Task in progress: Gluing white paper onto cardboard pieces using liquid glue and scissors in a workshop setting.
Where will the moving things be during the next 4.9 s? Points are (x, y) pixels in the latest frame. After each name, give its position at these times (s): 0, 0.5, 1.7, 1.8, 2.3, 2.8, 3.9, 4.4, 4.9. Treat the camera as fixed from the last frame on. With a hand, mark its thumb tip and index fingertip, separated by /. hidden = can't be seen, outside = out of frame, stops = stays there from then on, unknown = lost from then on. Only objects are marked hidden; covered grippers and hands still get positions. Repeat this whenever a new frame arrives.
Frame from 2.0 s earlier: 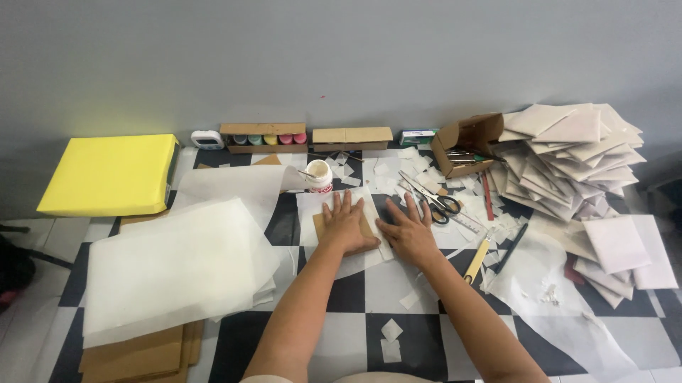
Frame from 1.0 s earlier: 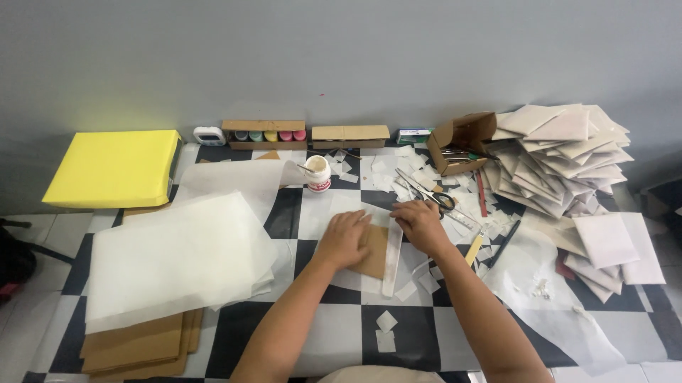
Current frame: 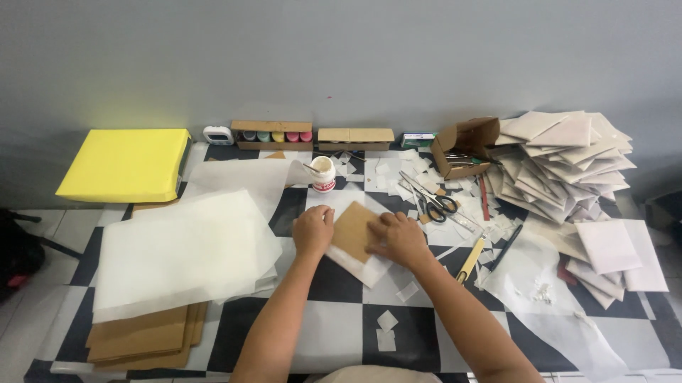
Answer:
white glue jar with red label: (323, 174) (323, 174) (323, 174) (323, 174) (343, 177) (363, 187) (365, 191) stops
flat glue spreader stick: (312, 167) (312, 167) (312, 167) (312, 167) (340, 187) (358, 206) (392, 199) (385, 203) (384, 204)
left hand: (332, 210)/(330, 214) (368, 236)/(356, 217) (359, 217)/(341, 193) (338, 199)/(319, 189) (349, 188)/(336, 163) (375, 197)/(358, 176) (376, 199)/(361, 181) (372, 198)/(357, 181) (370, 199)/(355, 181)
right hand: (367, 249)/(369, 225) (374, 232)/(374, 216) (388, 210)/(387, 197) (383, 212)/(382, 201) (376, 218)/(379, 198) (356, 220)/(361, 204) (404, 197)/(397, 196) (399, 203)/(391, 201) (400, 206)/(393, 203)

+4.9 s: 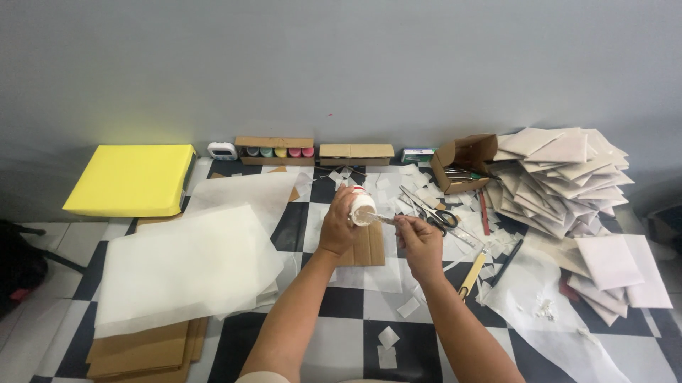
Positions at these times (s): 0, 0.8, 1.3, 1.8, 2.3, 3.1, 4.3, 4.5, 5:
white glue jar with red label: (361, 207) (365, 209) (375, 212) (362, 211) (326, 198) stops
flat glue spreader stick: (384, 219) (388, 223) (390, 222) (391, 222) (403, 222) (407, 223) (406, 230) stops
left hand: (370, 213)/(355, 196) (371, 213)/(357, 197) (381, 218)/(370, 204) (372, 217)/(356, 201) (340, 210)/(316, 186) (390, 261)/(378, 232) (377, 257)/(372, 228) stops
right hand: (399, 221)/(393, 218) (398, 225)/(393, 220) (379, 227)/(380, 230) (409, 224)/(401, 222) (427, 227)/(422, 223) (422, 234)/(424, 228) stops

